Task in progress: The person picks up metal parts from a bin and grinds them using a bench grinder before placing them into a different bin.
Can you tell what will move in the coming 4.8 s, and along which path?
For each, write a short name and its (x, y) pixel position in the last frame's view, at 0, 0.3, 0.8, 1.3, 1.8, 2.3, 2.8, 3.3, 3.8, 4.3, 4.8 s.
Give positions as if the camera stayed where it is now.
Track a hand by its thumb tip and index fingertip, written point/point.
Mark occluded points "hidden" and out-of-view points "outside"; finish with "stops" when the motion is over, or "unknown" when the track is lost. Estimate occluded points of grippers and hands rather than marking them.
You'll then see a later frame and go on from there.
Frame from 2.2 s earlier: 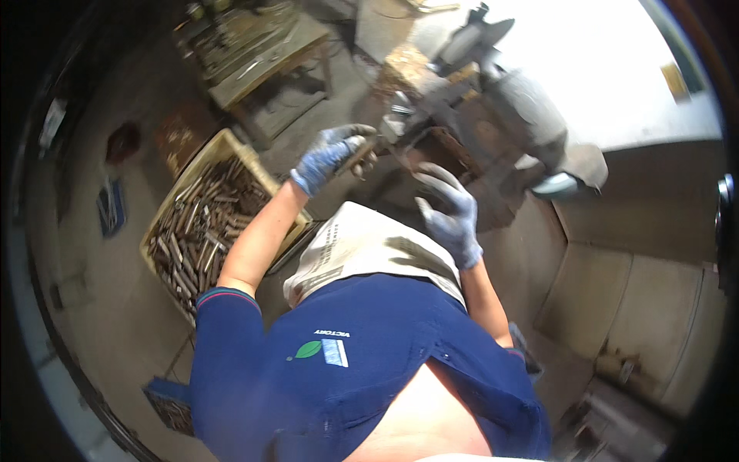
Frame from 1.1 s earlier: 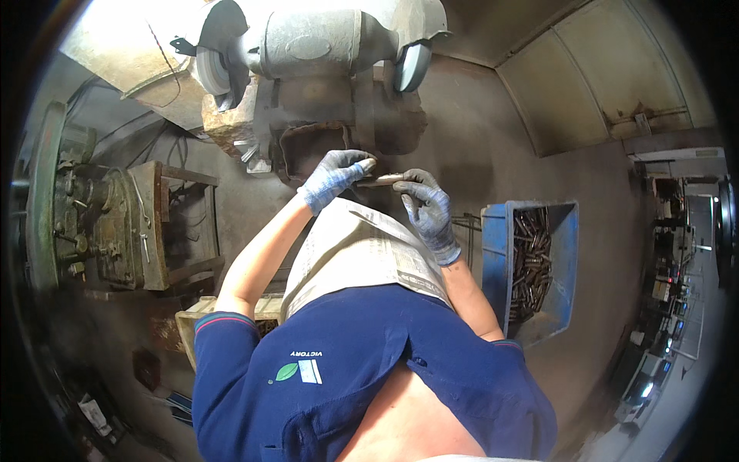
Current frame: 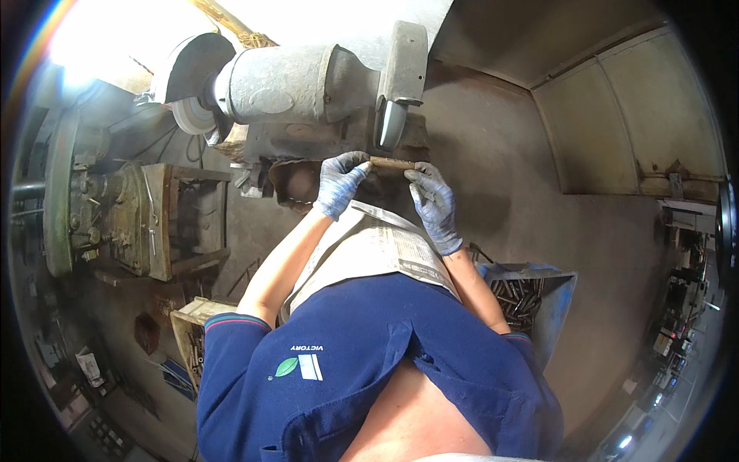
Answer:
perforated metal tube: (391, 163) (397, 157) (386, 152) (401, 154) (371, 147) (381, 161) (385, 166) (394, 157) (381, 150) (369, 168) (386, 160)
left hand: (369, 165)/(371, 161) (376, 157)/(379, 155) (369, 150)/(372, 149) (382, 150)/(383, 150) (356, 145)/(358, 146) (357, 165)/(359, 157) (359, 170)/(362, 160) (372, 156)/(376, 157) (364, 145)/(367, 146) (350, 154)/(352, 160) (364, 159)/(366, 158)
right hand: (414, 183)/(407, 174) (420, 175)/(414, 168) (407, 165)/(404, 161) (421, 165)/(414, 164) (394, 162)/(389, 157) (394, 194)/(397, 172) (395, 206)/(405, 180) (411, 178)/(410, 167) (404, 164)/(399, 159) (378, 209)/(386, 179) (403, 188)/(402, 174)

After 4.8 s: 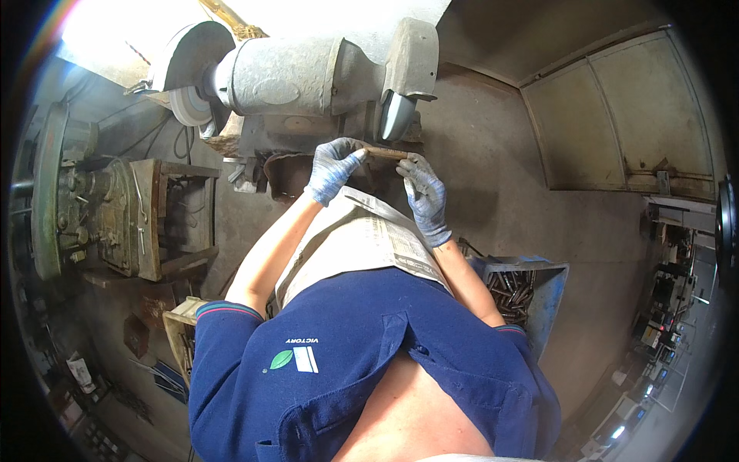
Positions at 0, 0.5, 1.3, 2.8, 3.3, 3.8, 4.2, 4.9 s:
perforated metal tube: (386, 152) (396, 147) (396, 145) (494, 278) hidden hidden hidden hidden
left hand: (364, 151)/(366, 151) (376, 144)/(379, 147) (377, 142)/(378, 145) (336, 227)/(338, 228) (319, 274)/(318, 270) (218, 322)/(220, 320) (234, 305)/(233, 304) (204, 311)/(204, 309)
right hand: (402, 181)/(402, 167) (412, 167)/(412, 159) (412, 163)/(408, 158) (484, 293)/(497, 287) (428, 244)/(423, 235) (339, 252)/(330, 244) (320, 259)/(311, 251) (305, 266)/(293, 258)

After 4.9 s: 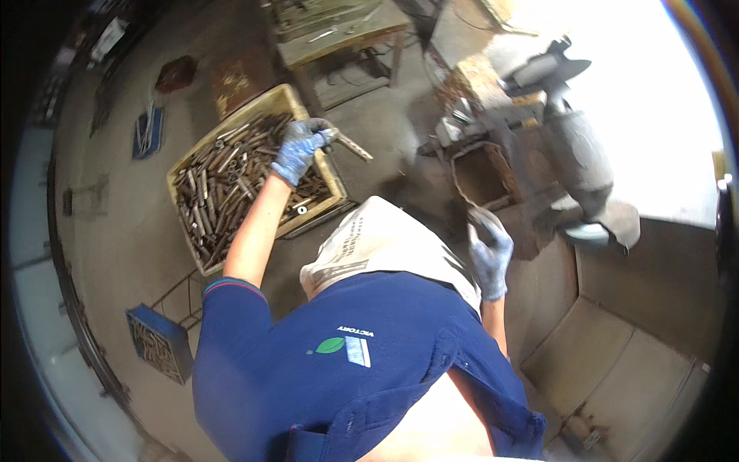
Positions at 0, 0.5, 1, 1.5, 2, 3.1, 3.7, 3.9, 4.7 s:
perforated metal tube: (352, 146) (501, 217) (531, 239) (550, 229) (554, 230) (547, 228) (541, 214) (540, 212) (563, 237)
left hand: (334, 133)/(335, 132) (487, 194)/(486, 196) (522, 220)/(520, 218) (544, 212)/(545, 214) (550, 217)/(550, 218) (546, 215)/(543, 217) (533, 200)/(533, 201) (533, 197)/(533, 197) (553, 220)/(555, 220)
right hand: (470, 228)/(474, 214) (487, 253)/(508, 240) (518, 262)/(536, 256) (538, 253)/(548, 246) (549, 249)/(554, 246) (546, 246)/(544, 241) (549, 236)/(543, 230) (548, 235)/(541, 229) (556, 263)/(562, 256)

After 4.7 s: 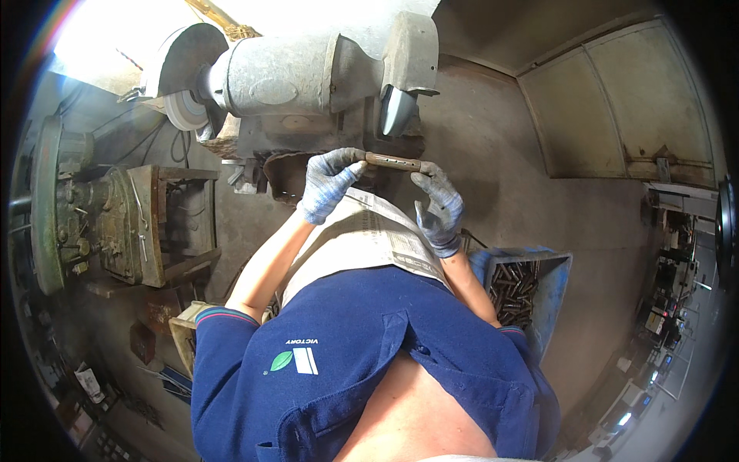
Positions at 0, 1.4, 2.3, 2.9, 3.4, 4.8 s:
perforated metal tube: (393, 162) (397, 147) (381, 140) (374, 138) (387, 162) hidden
left hand: (363, 165)/(367, 158) (375, 148)/(376, 147) (365, 139)/(367, 139) (358, 136)/(359, 137) (360, 164)/(363, 157) (253, 284)/(253, 279)
right hand: (414, 198)/(415, 177) (417, 169)/(415, 157) (403, 157)/(401, 152) (397, 152)/(393, 146) (397, 197)/(403, 175) (389, 224)/(381, 220)

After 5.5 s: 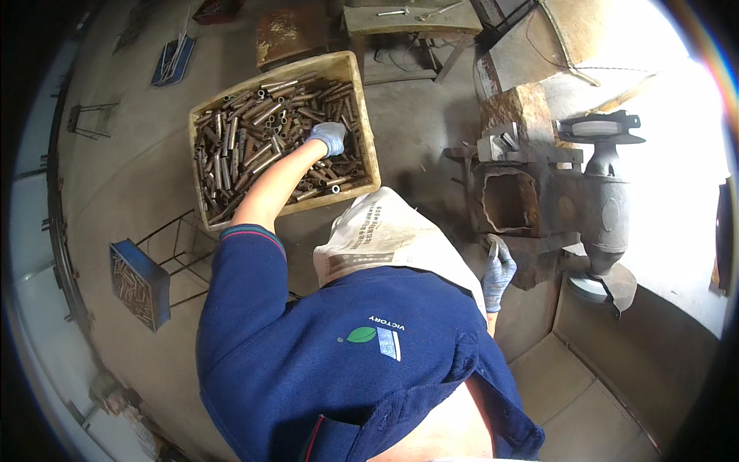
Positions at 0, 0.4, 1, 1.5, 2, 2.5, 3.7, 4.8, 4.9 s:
perforated metal tube: hidden (339, 140) (495, 246) (497, 283) (524, 289) (552, 281) (556, 285) (555, 279) (556, 274)
left hand: (337, 144)/(335, 140) (332, 136)/(334, 130) (517, 234)/(523, 229) (520, 282)/(521, 276) (523, 260)/(519, 257) (550, 267)/(550, 265) (558, 275)/(558, 276) (557, 267)/(556, 268) (558, 262)/(556, 263)
right hand: (495, 243)/(491, 236) (494, 263)/(491, 256) (495, 267)/(501, 255) (494, 300)/(506, 293) (531, 311)/(525, 300) (550, 305)/(550, 295) (548, 303)/(550, 299) (549, 297)/(549, 292) (551, 291)/(551, 287)

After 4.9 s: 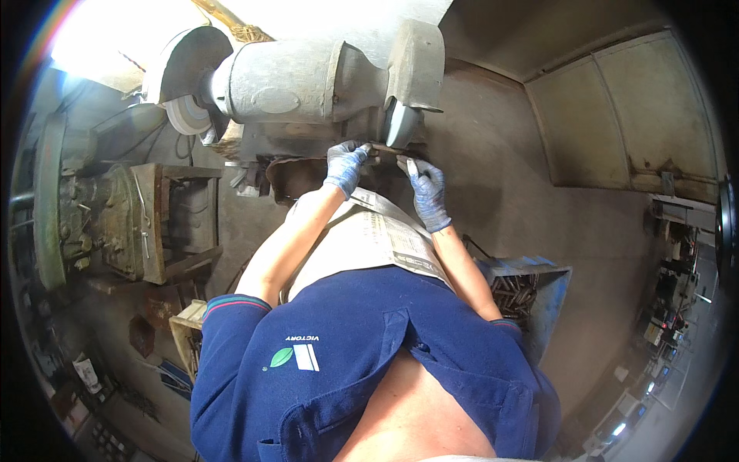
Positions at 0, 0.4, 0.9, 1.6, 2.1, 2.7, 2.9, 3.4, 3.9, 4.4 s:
perforated metal tube: (387, 149) (374, 148) (389, 169) (403, 153) (377, 147) (373, 162) (376, 169) (385, 170) (394, 157) (393, 150)
left hand: (370, 145)/(372, 146) (355, 147)/(358, 146) (361, 173)/(365, 165) (385, 150)/(387, 150) (359, 145)/(362, 146) (348, 161)/(353, 158) (348, 160)/(354, 162) (360, 158)/(361, 163) (372, 153)/(376, 155) (374, 144)/(376, 148)
right hand: (406, 164)/(402, 160) (395, 169)/(390, 160) (400, 205)/(406, 182) (423, 171)/(419, 164) (398, 165)/(395, 157) (391, 197)/(391, 174) (388, 212)/(395, 183) (396, 207)/(402, 182) (417, 176)/(412, 166) (414, 167)/(409, 160)

